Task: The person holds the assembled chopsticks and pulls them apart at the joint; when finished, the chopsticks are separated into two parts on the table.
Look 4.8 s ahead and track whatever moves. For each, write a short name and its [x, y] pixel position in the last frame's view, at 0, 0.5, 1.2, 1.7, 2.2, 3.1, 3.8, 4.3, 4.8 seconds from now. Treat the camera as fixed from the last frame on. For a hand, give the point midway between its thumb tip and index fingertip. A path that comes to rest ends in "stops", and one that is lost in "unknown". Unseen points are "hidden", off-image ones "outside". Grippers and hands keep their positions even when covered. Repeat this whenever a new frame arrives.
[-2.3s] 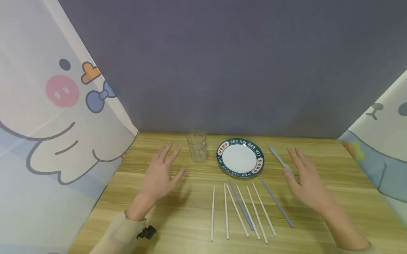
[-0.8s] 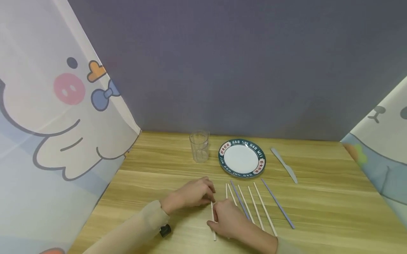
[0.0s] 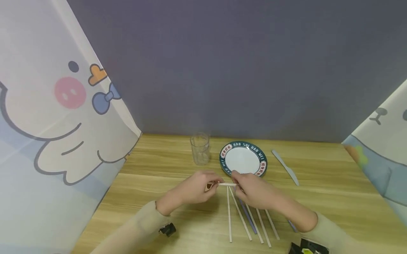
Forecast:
white chopstick half: [216, 184] [222, 178] [224, 178] [226, 177] [228, 173] [229, 177] [231, 186] [228, 184] [208, 168]
white chopstick half: [237, 185] [242, 178] [244, 177] [246, 177] [247, 172] [248, 177] [250, 187] [248, 185] [286, 162]
left hand: [221, 188] [231, 182] [234, 183] [235, 181] [238, 177] [237, 182] [239, 193] [237, 192] [216, 173]
right hand: [238, 191] [241, 185] [245, 186] [247, 184] [247, 180] [249, 185] [249, 195] [247, 195] [283, 170]

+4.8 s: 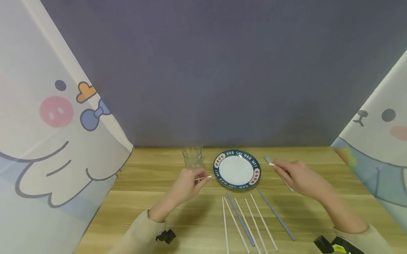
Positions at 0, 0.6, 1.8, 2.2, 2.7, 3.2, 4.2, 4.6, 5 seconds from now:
white chopstick half: [201, 179] [192, 186] [193, 194] [192, 194] stops
white chopstick half: [278, 167] [288, 187] [286, 195] stops
white chopstick half: [224, 211] [224, 211] [224, 211] [224, 211] [224, 211] [225, 214] [218, 207] [219, 196] [222, 192]
white chopstick half: [226, 241] [226, 241] [226, 241] [226, 241] [226, 241] [227, 242] [237, 217] [239, 196] [241, 192]
left hand: [210, 182] [197, 189] [197, 197] [211, 198] [225, 209] [228, 217] [222, 215] [231, 201] [232, 197]
right hand: [276, 175] [287, 191] [282, 200] [263, 198] [236, 221] [227, 237] [237, 225] [235, 204] [237, 200]

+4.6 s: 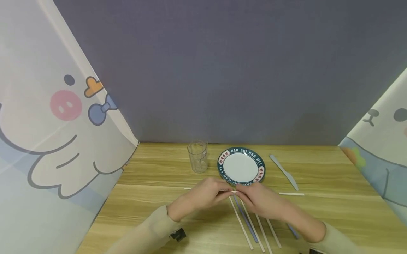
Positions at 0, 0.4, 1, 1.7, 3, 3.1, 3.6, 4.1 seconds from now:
white chopstick half: [223, 192] [226, 188] [226, 189] [224, 192] [202, 181] [204, 184] [206, 190] [207, 196]
white chopstick half: [242, 193] [245, 189] [245, 189] [244, 192] [284, 167] [284, 170] [291, 192] [292, 198]
left hand: [235, 198] [235, 194] [235, 195] [235, 197] [210, 182] [211, 184] [212, 194] [212, 201]
right hand: [239, 201] [241, 197] [243, 198] [242, 200] [284, 176] [283, 178] [290, 196] [291, 204]

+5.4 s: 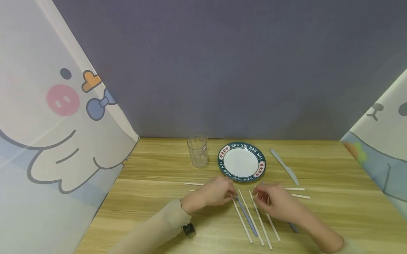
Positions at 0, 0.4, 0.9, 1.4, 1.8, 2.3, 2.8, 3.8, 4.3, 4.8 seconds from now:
white chopstick half: [235, 203] [234, 204] [235, 204] [230, 202] [229, 190] [229, 189] [230, 189] [230, 190] [230, 191] [201, 179]
white chopstick half: [246, 229] [246, 229] [246, 230] [248, 217] [248, 191] [249, 189] [249, 189] [251, 190] [250, 192] [295, 175]
left hand: [235, 201] [236, 209] [236, 210] [232, 209] [240, 196] [239, 193] [239, 193] [239, 194] [238, 195] [205, 182]
right hand: [256, 204] [246, 217] [242, 230] [247, 222] [247, 200] [246, 198] [247, 198] [251, 199] [250, 200] [293, 184]

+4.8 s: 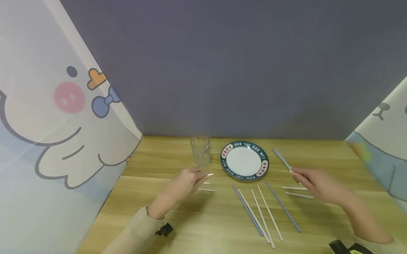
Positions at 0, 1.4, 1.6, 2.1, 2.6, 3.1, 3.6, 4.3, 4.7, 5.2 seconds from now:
white chopstick half: [204, 177] [202, 191] [201, 192] [198, 195] stops
white chopstick half: [298, 174] [302, 202] [301, 202] [302, 204] stops
blue chopstick half: [240, 199] [240, 199] [240, 199] [240, 199] [240, 199] [243, 203] [241, 206] [236, 181] [234, 178] [232, 178]
blue chopstick half: [255, 224] [255, 224] [255, 224] [255, 224] [255, 224] [257, 226] [253, 228] [253, 186] [253, 179] [256, 178]
left hand: [208, 180] [205, 196] [204, 197] [210, 196] [233, 198] [241, 205] [240, 208] [241, 186] [242, 183] [238, 183]
right hand: [296, 183] [301, 207] [300, 207] [289, 201] [263, 206] [249, 216] [247, 222] [254, 190] [251, 187] [257, 185]

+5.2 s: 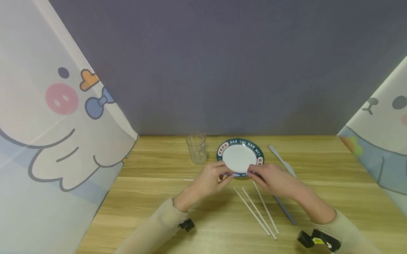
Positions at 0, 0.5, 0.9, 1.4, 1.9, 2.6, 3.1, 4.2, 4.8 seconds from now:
blue chopstick half: [228, 175] [215, 179] [203, 184] [200, 194] [197, 197] [192, 195] [192, 195] [192, 195] hidden
blue chopstick half: [252, 174] [277, 175] [294, 180] [300, 193] [298, 202] stops
white assembled chopstick: [251, 211] [251, 211] [251, 211] [251, 211] [251, 211] [251, 211] [252, 211] [247, 196] [244, 173]
left hand: [234, 180] [218, 183] [207, 188] [203, 199] [199, 202] [222, 194] [241, 199] [238, 198] [242, 180]
right hand: [252, 181] [274, 179] [293, 185] [298, 198] [298, 207] [278, 199] [254, 210] [253, 203] [250, 181]

